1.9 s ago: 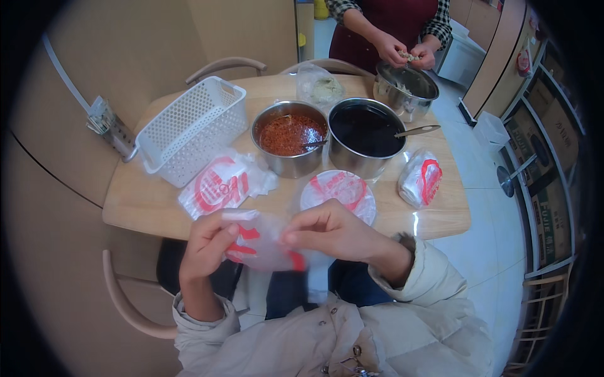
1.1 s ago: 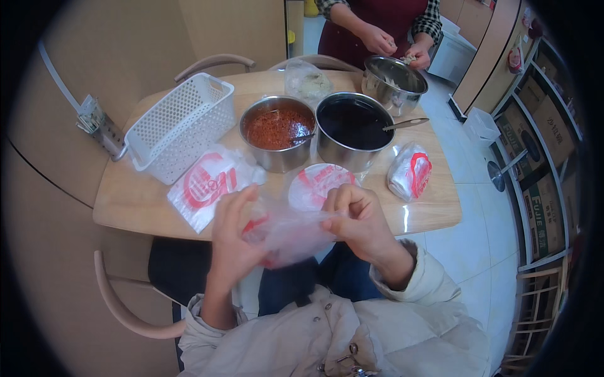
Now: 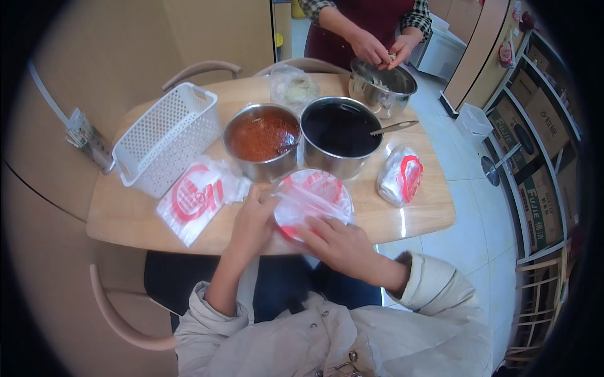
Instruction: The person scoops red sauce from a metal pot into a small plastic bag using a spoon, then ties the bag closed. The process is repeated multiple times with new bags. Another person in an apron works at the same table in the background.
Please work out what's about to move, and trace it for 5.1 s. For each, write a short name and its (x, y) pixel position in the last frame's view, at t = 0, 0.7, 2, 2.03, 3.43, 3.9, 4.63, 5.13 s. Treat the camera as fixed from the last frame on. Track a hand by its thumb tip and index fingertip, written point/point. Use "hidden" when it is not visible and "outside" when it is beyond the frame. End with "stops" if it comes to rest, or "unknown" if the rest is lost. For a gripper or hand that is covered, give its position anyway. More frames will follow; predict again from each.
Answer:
clear plastic bag with red print: (194, 199) (189, 192) (169, 214) (166, 214) (294, 220) (323, 225) (311, 201) (304, 202)
left hand: (268, 214)/(281, 193) (241, 199)/(227, 184) (165, 222)/(165, 217) (152, 227)/(152, 222) (272, 210)/(269, 190) (280, 276)/(292, 253) (277, 203)/(283, 181) (198, 190)/(187, 189)
right hand: (318, 247)/(301, 228) (352, 192)/(357, 190) (194, 186)/(193, 186) (196, 185)/(194, 184) (362, 223)/(368, 211) (324, 252)/(309, 221) (345, 192)/(340, 188) (317, 214)/(315, 208)

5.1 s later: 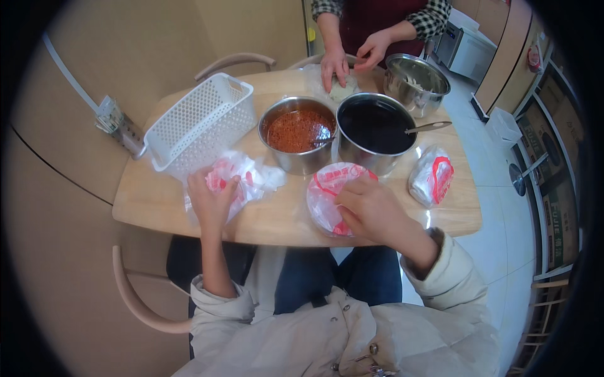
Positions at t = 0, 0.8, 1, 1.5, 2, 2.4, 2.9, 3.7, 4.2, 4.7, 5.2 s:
clear plastic bag with red print: (338, 195) (357, 180) (357, 180) (357, 180) (357, 180) (357, 180) (357, 180) (357, 180) hidden hidden hidden
clear plastic bag with red print: (225, 184) (238, 219) (250, 218) (307, 210) (322, 239) (333, 241) (342, 240) (363, 244) (356, 195) (353, 197) (350, 198)
left hand: (231, 178)/(220, 177) (244, 205)/(235, 208) (253, 216)/(235, 217) (229, 178)/(223, 165) (299, 210)/(295, 207) (304, 208)/(299, 184) (304, 222)/(292, 222) (327, 251)/(320, 248) (305, 199)/(320, 185) (311, 196)/(315, 172) (298, 207)/(298, 200)
right hand: (349, 209)/(348, 203) (258, 219)/(264, 208) (274, 197)/(272, 196) (335, 172)/(327, 169) (334, 200)/(321, 201) (340, 232)/(324, 203) (350, 233)/(350, 195) (347, 250)/(334, 236) (351, 246)/(334, 216) (376, 186)/(372, 182) (379, 187)/(379, 182)

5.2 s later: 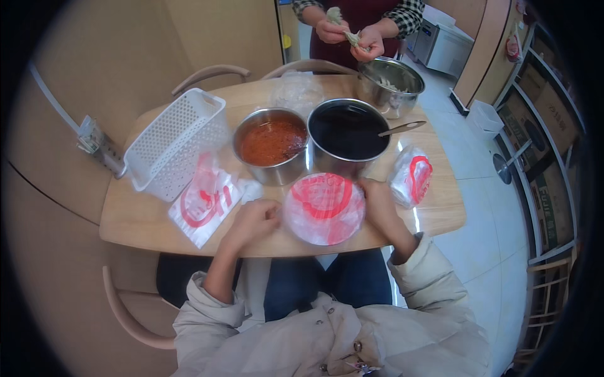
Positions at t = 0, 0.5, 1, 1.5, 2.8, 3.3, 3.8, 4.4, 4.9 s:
clear plastic bag with red print: (204, 202) (210, 190) (276, 248) (276, 234) (314, 221) (327, 203) (325, 217) (331, 206) (330, 205)
left hand: (276, 218)/(276, 211) (205, 178)/(206, 175) (238, 251)/(242, 246) (268, 260)/(275, 230) (286, 271)/(290, 261) (282, 212)/(297, 191) (302, 217)/(300, 186) (291, 231)/(295, 218) (284, 225)/(285, 212)
right hand: (357, 192)/(357, 186) (352, 211)/(353, 199) (280, 242)/(273, 228) (282, 279)/(290, 264) (332, 228)/(325, 212) (335, 239)/(320, 222) (346, 196)/(342, 193) (342, 223)/(342, 213) (353, 220)/(349, 214)

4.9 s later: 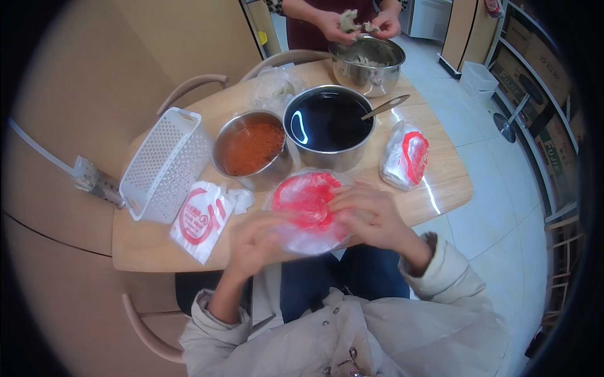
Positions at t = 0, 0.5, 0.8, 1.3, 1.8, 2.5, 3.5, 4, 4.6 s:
clear plastic bag with red print: (310, 209) (297, 212) (297, 212) (297, 212) (297, 212) (297, 212) (297, 212) hidden hidden
clear plastic bag with red print: (202, 220) (206, 214) (199, 215) (212, 235) (250, 255) (254, 253) (308, 242) (311, 204) (317, 214)
left hand: (275, 232)/(274, 218) (207, 221)/(207, 223) (182, 219)/(184, 219) (228, 268)/(224, 267) (255, 248)/(249, 250) (252, 248)/(240, 223) (270, 254)/(282, 240) (268, 219)/(273, 198) (277, 237)/(277, 229)
right hand: (345, 217)/(340, 211) (324, 262)/(320, 259) (290, 273)/(286, 268) (235, 232)/(233, 229) (246, 255)/(260, 254) (292, 240)/(309, 230) (339, 250)/(316, 234) (358, 206)/(355, 181) (355, 192)/(355, 188)

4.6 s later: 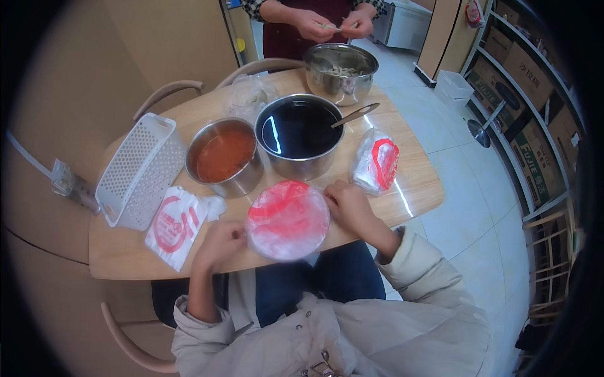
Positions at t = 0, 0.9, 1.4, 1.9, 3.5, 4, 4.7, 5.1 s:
clear plastic bag with red print: (288, 220) (274, 216) (274, 216) (274, 216) (274, 216) (274, 216) (274, 216) hidden
clear plastic bag with red print: (176, 226) (167, 215) (220, 265) (250, 277) (267, 253) (260, 256) (294, 248) (286, 213)
left hand: (250, 243)/(250, 236) (161, 225)/(159, 224) (228, 281)/(205, 227) (220, 243)/(217, 243) (255, 260)/(240, 269) (233, 244)/(231, 246) (258, 314)/(276, 313) (249, 223)/(256, 206)
right hand: (325, 198)/(325, 194) (258, 265)/(257, 250) (255, 270)/(246, 268) (293, 231)/(291, 218) (252, 252)/(276, 251) (298, 224)/(305, 206) (298, 263)/(286, 234) (311, 249)/(289, 227)

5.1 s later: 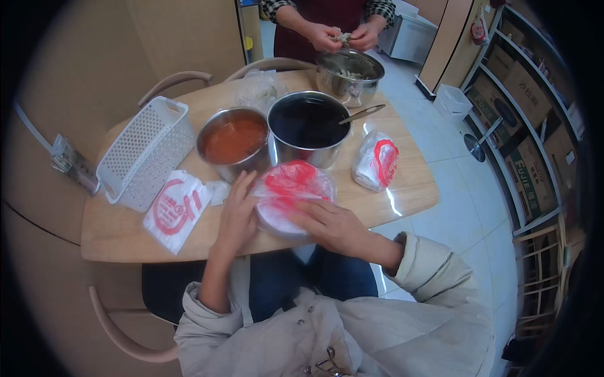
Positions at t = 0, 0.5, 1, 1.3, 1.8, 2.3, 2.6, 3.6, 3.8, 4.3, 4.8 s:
long metal ladle: (348, 119) (348, 119) (348, 119) (348, 119) (348, 119) (325, 113) (343, 121) (340, 147) (326, 180) (338, 136) (344, 132)
left hand: (253, 210)/(262, 193) (269, 211)/(268, 179) (246, 213)/(248, 208) (294, 215)/(289, 188) (314, 248)/(319, 205) (300, 233)/(308, 206) (263, 206)/(260, 188) (247, 187)/(254, 186) (248, 189)/(254, 191) (244, 181)/(252, 180) (242, 183)/(246, 184)
right hand: (313, 237)/(295, 213) (320, 189)/(318, 183) (338, 194)/(336, 186) (297, 228)/(297, 216) (359, 117)/(359, 111) (318, 117)/(318, 115) (351, 107)/(349, 119) (387, 104)/(374, 120) (361, 178)/(353, 174) (366, 171)/(360, 158) (377, 106)/(381, 94)

